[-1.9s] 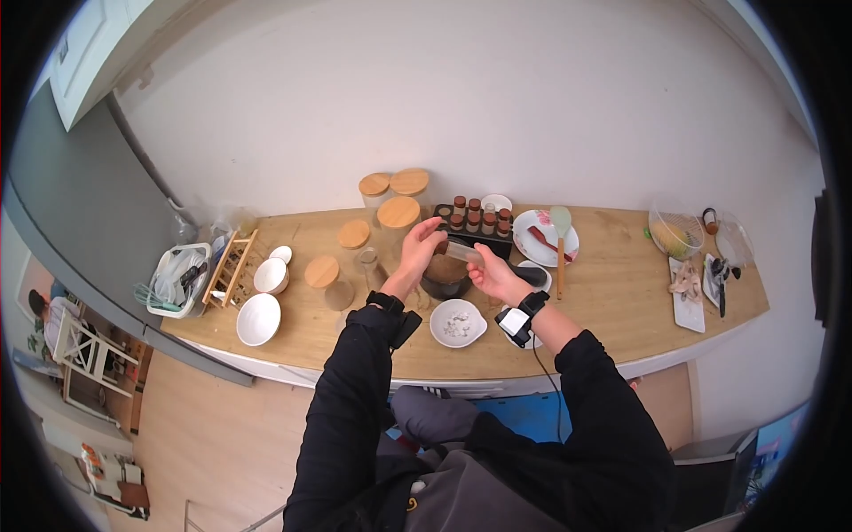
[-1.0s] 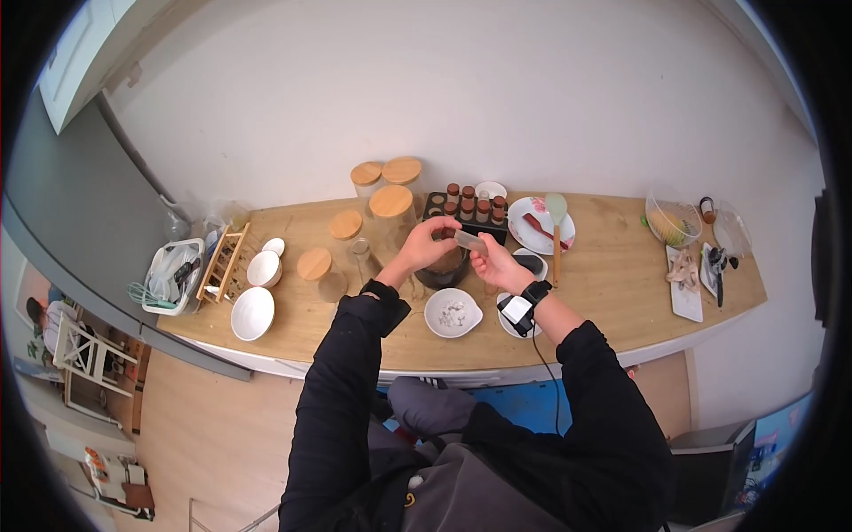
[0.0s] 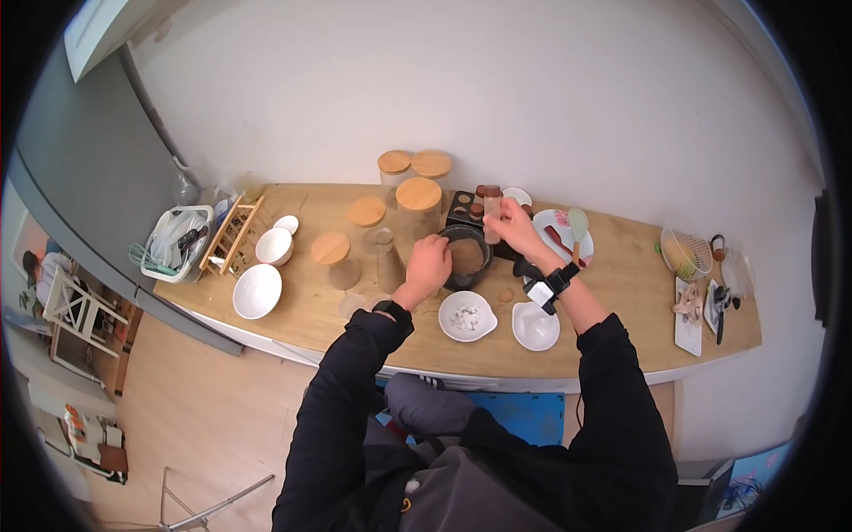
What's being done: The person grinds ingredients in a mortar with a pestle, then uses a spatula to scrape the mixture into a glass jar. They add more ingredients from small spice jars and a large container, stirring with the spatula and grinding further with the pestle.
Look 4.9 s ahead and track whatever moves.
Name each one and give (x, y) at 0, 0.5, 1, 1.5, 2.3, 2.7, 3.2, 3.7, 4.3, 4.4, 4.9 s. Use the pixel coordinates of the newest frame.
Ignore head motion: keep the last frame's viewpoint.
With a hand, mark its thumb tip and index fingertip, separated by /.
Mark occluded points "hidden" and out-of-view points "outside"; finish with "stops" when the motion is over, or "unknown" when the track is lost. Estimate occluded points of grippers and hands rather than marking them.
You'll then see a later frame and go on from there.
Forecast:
small glass spice jar with brown cap: (493, 213) (463, 192) (458, 200) stops
left hand: (449, 249)/(447, 243) (439, 270)/(439, 262) (440, 270)/(439, 255) (441, 275)/(439, 254) (444, 280)/(441, 254) (443, 282)/(440, 255) (442, 284)/(440, 256) (447, 273)/(440, 252) (447, 255)/(442, 248) stops
right hand: (485, 218)/(489, 206) (456, 203)/(464, 182) (453, 210)/(462, 196) (456, 211)/(467, 201) (483, 192)/(485, 185) (482, 190)/(483, 184) (474, 214)/(477, 206) (473, 215)/(480, 207) (547, 278)/(548, 268) (548, 283)/(552, 268) (574, 273)/(573, 276)

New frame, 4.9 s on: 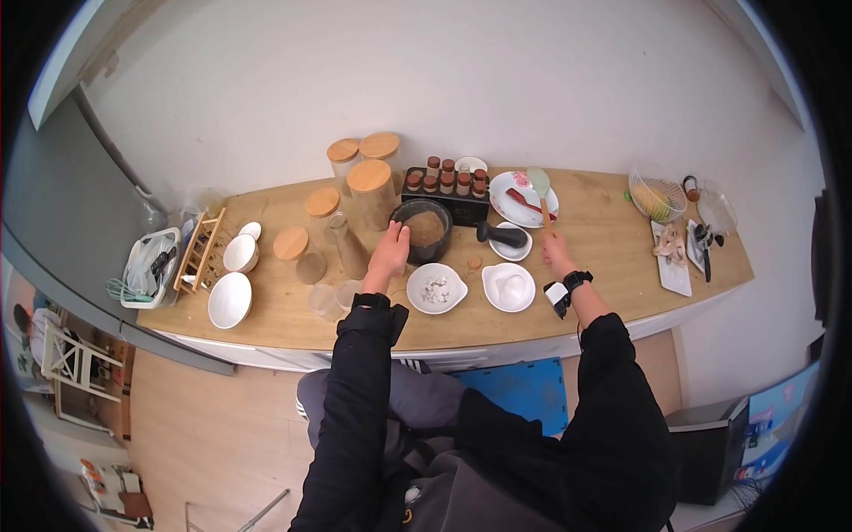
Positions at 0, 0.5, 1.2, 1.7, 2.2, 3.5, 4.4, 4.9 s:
green spatula with wooden handle: (545, 207) (527, 192) (468, 213) (466, 212) (472, 216) (543, 200) (513, 173) (513, 173)
left hand: (406, 227)/(398, 221) (396, 222)/(397, 223) (389, 218)/(394, 222) (390, 217)/(393, 222) (395, 220)/(393, 223) (397, 222)/(393, 221) (402, 219)/(396, 223) (389, 205)/(384, 194)
right hand: (541, 229)/(541, 233) (554, 234)/(552, 229) (524, 221)/(506, 209) (519, 223)/(507, 212) (530, 234)/(518, 221) (547, 220)/(546, 229) (550, 213)/(552, 208) (537, 202)/(539, 198)

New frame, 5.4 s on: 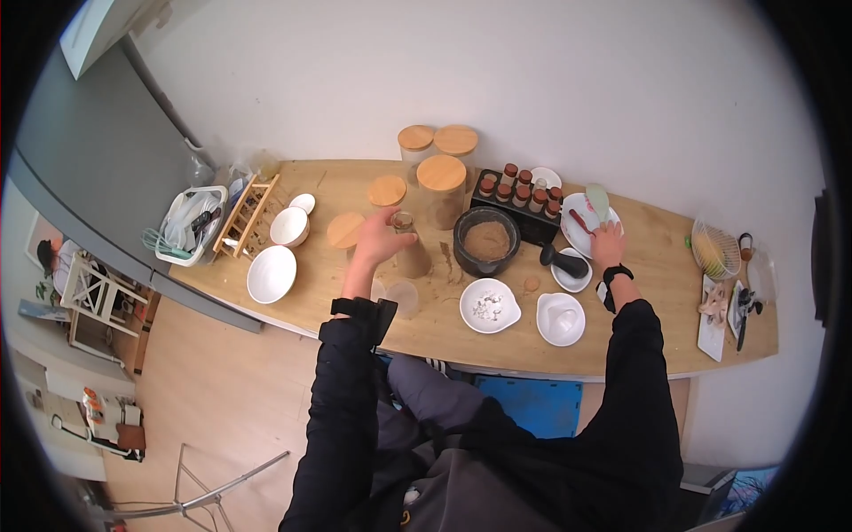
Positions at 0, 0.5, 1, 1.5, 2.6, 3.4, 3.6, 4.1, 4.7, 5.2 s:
small red silicone spatula: (583, 223) (591, 209) (595, 167) (412, 212) (365, 213) (387, 207) stops
right hand: (593, 237)/(596, 233) (590, 223)/(592, 222) (595, 187)/(594, 181) (443, 213)/(444, 205) (377, 199)/(387, 198) (392, 198)/(397, 195) (394, 192)/(397, 193) (393, 179)/(401, 180) (381, 191)/(403, 188) (383, 186)/(400, 186)

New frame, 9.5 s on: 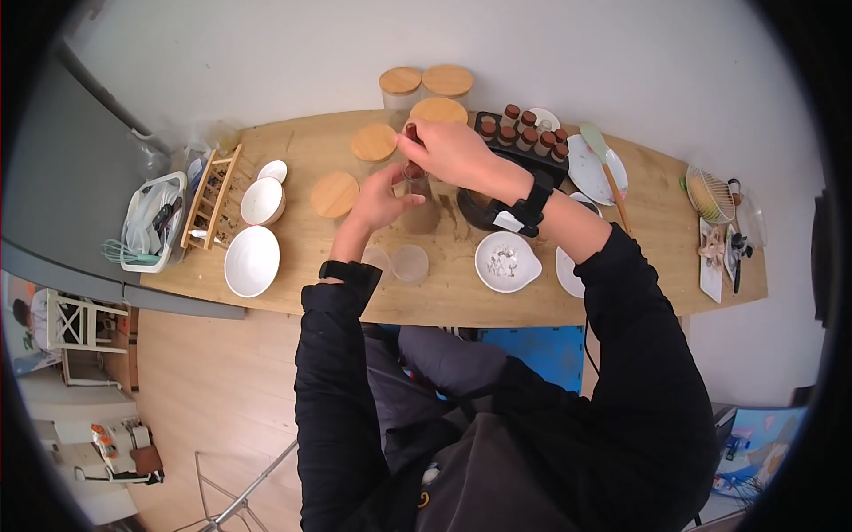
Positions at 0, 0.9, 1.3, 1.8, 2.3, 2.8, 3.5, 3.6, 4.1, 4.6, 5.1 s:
right hand: (399, 143)/(416, 148) (407, 145)/(421, 152) (418, 170)/(418, 169) (429, 164)/(423, 166) (417, 143)/(426, 159) (408, 142)/(418, 159) (399, 137)/(416, 158) (399, 131)/(418, 152) (401, 136)/(418, 152) (402, 136)/(421, 155) (405, 129)/(426, 145)

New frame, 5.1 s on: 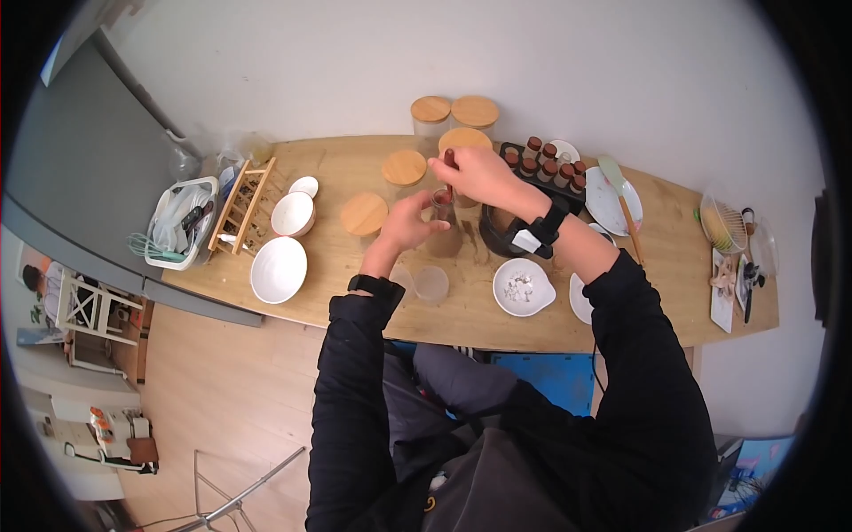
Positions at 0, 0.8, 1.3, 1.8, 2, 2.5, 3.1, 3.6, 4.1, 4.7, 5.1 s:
dark stone pestle: (595, 240) (595, 240) (595, 240) (595, 240) (595, 240) (595, 240) (586, 235) (585, 231) (610, 214) (537, 206) (530, 213)
small red silicone spatula: (449, 188) (540, 159) (624, 221) (613, 216) (614, 218) (619, 222) (616, 208) stops
left hand: (448, 227)/(441, 199) (450, 228)/(442, 199) (442, 209)/(413, 176) (482, 233)/(479, 228) (496, 246)/(491, 246) (499, 237)/(483, 219) (499, 246)/(490, 218) (497, 244)/(494, 219) (499, 246)/(496, 227) (514, 256)/(509, 230) (531, 253)/(504, 186)
right hand: (435, 157)/(453, 173) (576, 142)/(565, 155) (635, 217)/(630, 218) (620, 223)/(615, 219) (620, 229)/(615, 226) (629, 238)/(631, 230) (582, 246)/(585, 223) (581, 241)/(585, 223) (603, 221)/(614, 204) (532, 218)/(540, 191) (527, 219)/(528, 207)

